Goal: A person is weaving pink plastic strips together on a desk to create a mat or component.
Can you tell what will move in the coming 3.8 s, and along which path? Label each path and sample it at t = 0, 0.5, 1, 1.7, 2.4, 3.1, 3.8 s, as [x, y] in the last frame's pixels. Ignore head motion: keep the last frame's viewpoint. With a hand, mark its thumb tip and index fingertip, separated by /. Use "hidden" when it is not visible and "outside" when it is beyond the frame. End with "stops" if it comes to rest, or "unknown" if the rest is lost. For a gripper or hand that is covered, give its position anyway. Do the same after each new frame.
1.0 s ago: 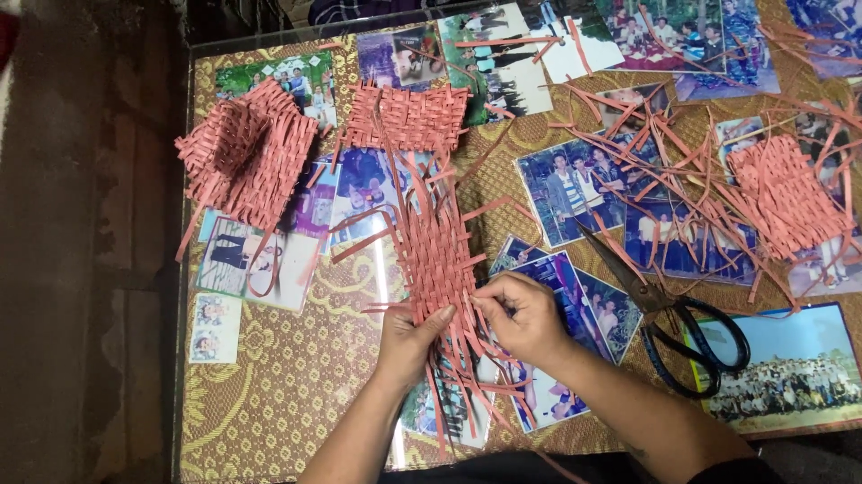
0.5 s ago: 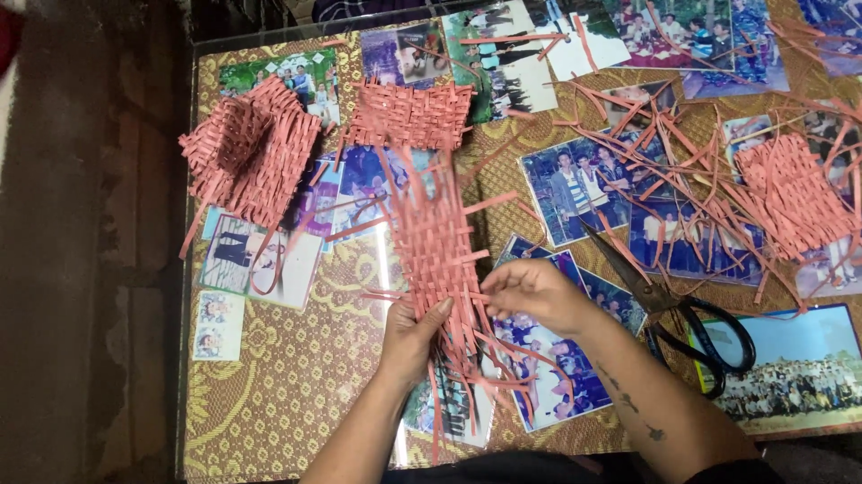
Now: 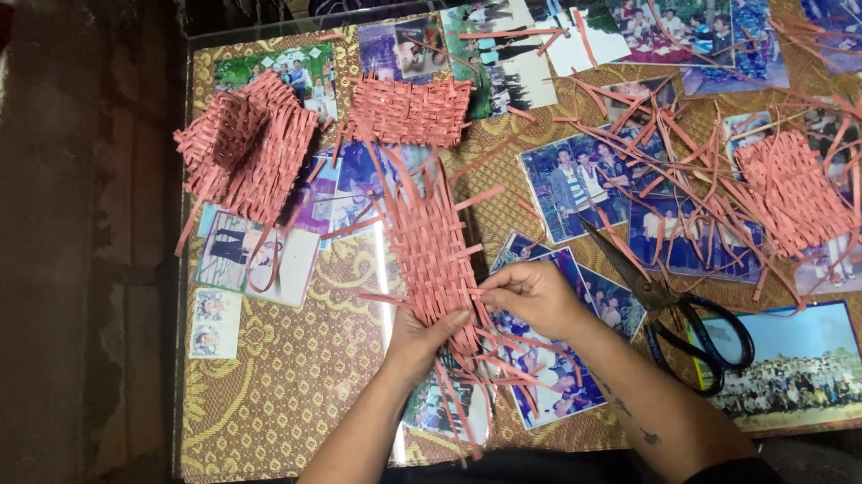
long pink woven mat with loose strip ends: [434, 258] [437, 258] [440, 262] [443, 261] [444, 260] [451, 266] [454, 268]
left hand: [471, 307]/[460, 286] [478, 312]/[466, 290] [479, 319]/[475, 302] [471, 315]/[472, 303] [465, 319]/[467, 305] [485, 314]/[479, 297] [482, 319]/[478, 299]
right hand: [484, 297]/[479, 285] [485, 287]/[481, 277] [484, 297]/[483, 290] [482, 298]/[480, 291] [490, 306]/[483, 295] [487, 315]/[476, 304] [482, 315]/[485, 317]

